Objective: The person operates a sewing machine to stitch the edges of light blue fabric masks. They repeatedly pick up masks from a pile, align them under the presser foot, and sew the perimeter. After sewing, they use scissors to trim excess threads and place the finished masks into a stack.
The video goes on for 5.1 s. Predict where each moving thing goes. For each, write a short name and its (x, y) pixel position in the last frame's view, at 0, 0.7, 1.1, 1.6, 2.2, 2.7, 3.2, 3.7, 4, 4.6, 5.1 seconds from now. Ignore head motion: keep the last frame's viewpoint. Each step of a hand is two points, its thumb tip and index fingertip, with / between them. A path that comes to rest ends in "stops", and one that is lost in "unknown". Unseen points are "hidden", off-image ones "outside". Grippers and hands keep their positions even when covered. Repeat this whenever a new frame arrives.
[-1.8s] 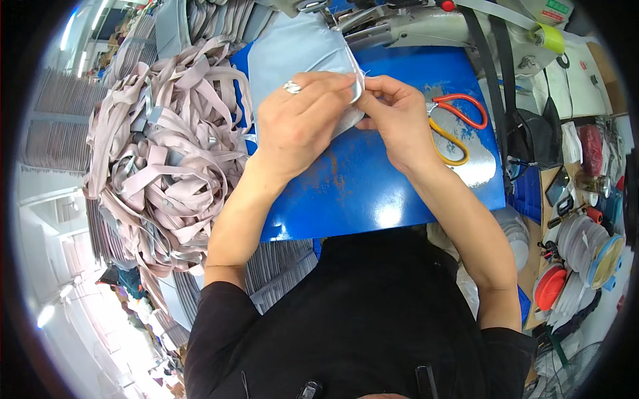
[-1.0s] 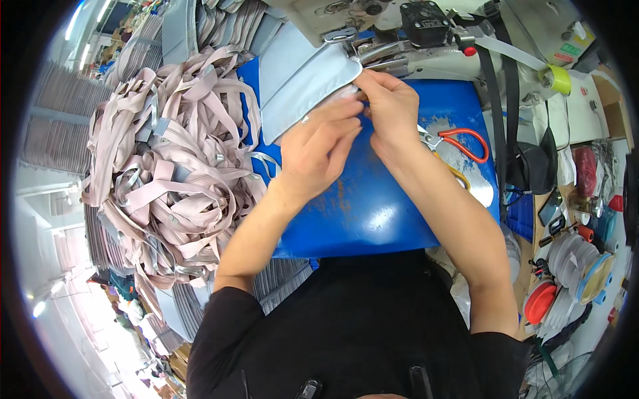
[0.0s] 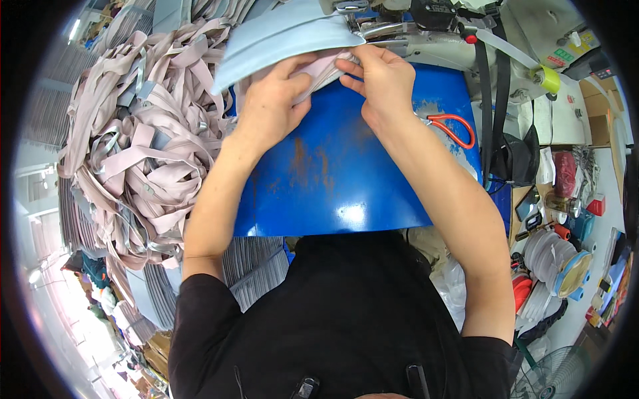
light blue fabric pouch with bound edges: (285, 42) (294, 43) (303, 72) (304, 73) (285, 63) (315, 68) (298, 62) (295, 59) (289, 71) (292, 79) (283, 90)
left hand: (308, 97)/(307, 89) (347, 86)/(348, 58) (297, 56)/(341, 27) (273, 37)/(311, 28) (334, 83)/(351, 51) (348, 95)/(358, 55) (351, 96)/(371, 71) (335, 107)/(338, 72) (321, 113)/(344, 92) (292, 51)/(339, 36) (299, 52)/(329, 34)
right hand: (355, 43)/(353, 48) (351, 63)/(347, 58) (353, 64)/(351, 56) (358, 60)/(354, 54) (364, 78)/(359, 66) (370, 92)/(369, 70) (367, 83)/(359, 77) (348, 48)/(351, 47) (345, 64)/(355, 52) (354, 68)/(348, 56) (355, 55)/(354, 51)

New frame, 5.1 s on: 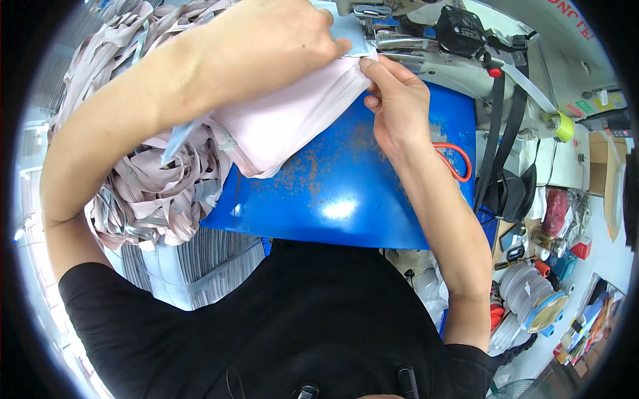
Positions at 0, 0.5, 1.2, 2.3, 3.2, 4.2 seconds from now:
light blue fabric pouch with bound edges: (280, 90) (297, 109) (318, 123) (309, 55) (288, 63) (319, 89)
left hand: (302, 52)/(339, 36) (357, 96)/(368, 69) (358, 199)/(382, 190) (272, 75)/(322, 42) (306, 50)/(323, 36) (339, 133)/(366, 75)
right hand: (363, 62)/(363, 57) (370, 89)/(366, 73) (383, 179)/(375, 163) (357, 55)/(356, 57) (363, 61)/(364, 58) (370, 129)/(372, 101)

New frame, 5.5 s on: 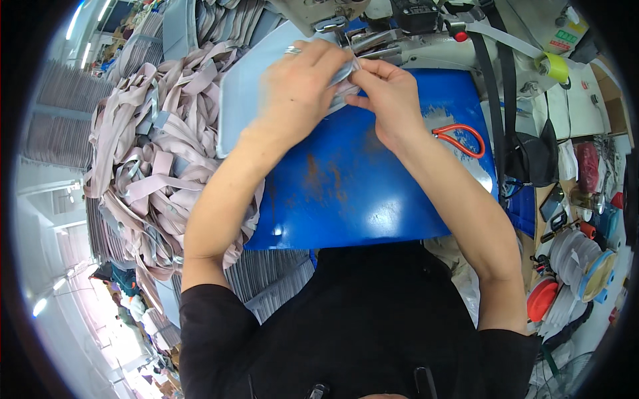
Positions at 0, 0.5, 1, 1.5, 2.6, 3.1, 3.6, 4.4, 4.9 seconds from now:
light blue fabric pouch with bound edges: (265, 80) (287, 80) (271, 91) (263, 125) (325, 148) (316, 128) (317, 126) (307, 84) (313, 62)
left hand: (336, 75)/(352, 52) (308, 96)/(341, 72) (315, 74)/(334, 56) (327, 79)/(342, 57) (264, 145)/(261, 130) (255, 129)/(249, 111) (256, 148)/(251, 128) (244, 107)/(238, 91) (245, 93)/(242, 79)
right hand: (352, 71)/(347, 65) (352, 87)/(353, 73) (348, 66)/(350, 64) (348, 62)/(348, 64) (371, 97)/(356, 87) (425, 53)/(406, 52) (375, 115)/(378, 105) (370, 72)/(356, 63) unknown

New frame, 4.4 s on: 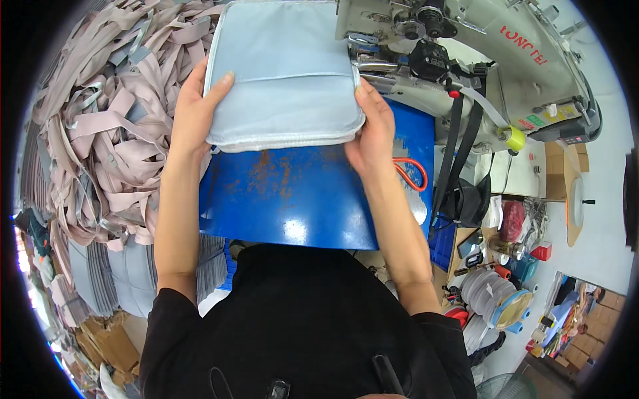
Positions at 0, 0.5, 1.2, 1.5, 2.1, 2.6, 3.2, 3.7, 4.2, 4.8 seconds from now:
light blue fabric pouch with bound edges: (285, 78) (296, 60) (261, 111) (266, 108) (267, 109) outside outside stops
scissors with red and yellow handles: (402, 170) (402, 170) (402, 170) (401, 178) (356, 131) (372, 163) (361, 164) (379, 149) stops
left hand: (233, 75)/(229, 57) (239, 62)/(237, 47) (224, 138)/(205, 116) (227, 133)/(214, 115) (230, 134)/(214, 114) outside outside unknown
right hand: (363, 90)/(351, 78) (604, 114)/(612, 117) (541, 153)/(542, 148) (405, 202)/(410, 165) (341, 139)/(356, 117) (372, 174)/(382, 148) (367, 174)/(378, 150) (383, 171)/(393, 143) (387, 169)/(392, 151) (388, 170)/(391, 155)

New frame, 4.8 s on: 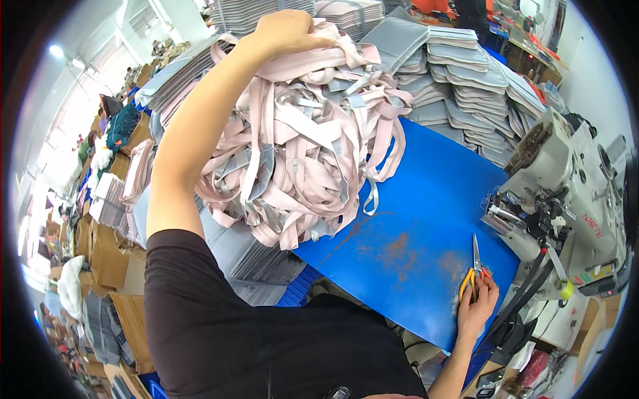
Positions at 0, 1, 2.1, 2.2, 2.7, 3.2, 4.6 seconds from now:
pink zipper fabric loop: hidden hidden (431, 252) (428, 244) (416, 254) (410, 333) (439, 240)
light blue panel with mesh pocket: hidden hidden hidden hidden (176, 51) (407, 261) (412, 277)
left hand: (322, 46)/(306, 33) outside (444, 195)/(446, 186) (427, 139)/(434, 130) (149, 66)/(153, 55) (348, 262)/(373, 265) (425, 230)/(422, 218)
right hand: (473, 290)/(481, 279) (478, 281)/(491, 267) (424, 265)/(448, 235) (430, 261)/(461, 234) (436, 264)/(444, 247) (471, 244)/(448, 249) (440, 284)/(439, 278)

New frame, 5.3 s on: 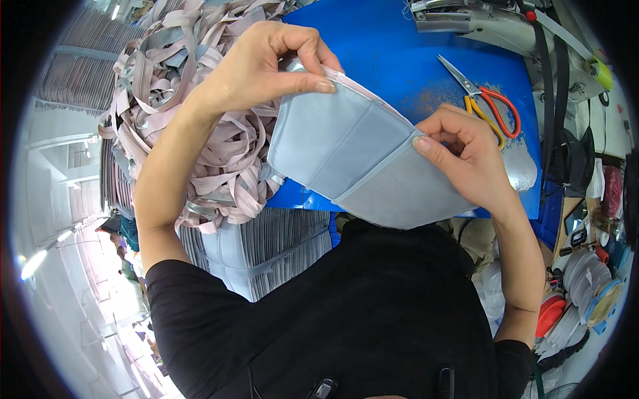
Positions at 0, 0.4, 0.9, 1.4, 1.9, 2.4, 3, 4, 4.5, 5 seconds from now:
pink zipper fabric loop: (364, 92) (358, 94) (362, 84) (401, 59) hidden hidden hidden (413, 116) (433, 102) (423, 87)
light blue panel with mesh pocket: (364, 160) (362, 159) (363, 152) (369, 122) (363, 118) (368, 80) (370, 75) (372, 40) (378, 32) outside
left hand: (329, 93)/(310, 82) (326, 96)/(304, 85) (329, 74)/(307, 70) (351, 24)/(339, 18) (366, 21)/(347, 15) outside outside (387, 9)/outside (350, 89)/(406, 54) (352, 37)/(414, 22)
right hand: (418, 144)/(415, 139) (417, 142)/(408, 132) (415, 140)/(410, 135) (421, 110)/(420, 114) (420, 104)/(411, 92) (426, 44)/(411, 40) (426, 35)/(412, 33) (439, 26)/(422, 27) (438, 73)/(423, 60) (424, 35)/(411, 29)

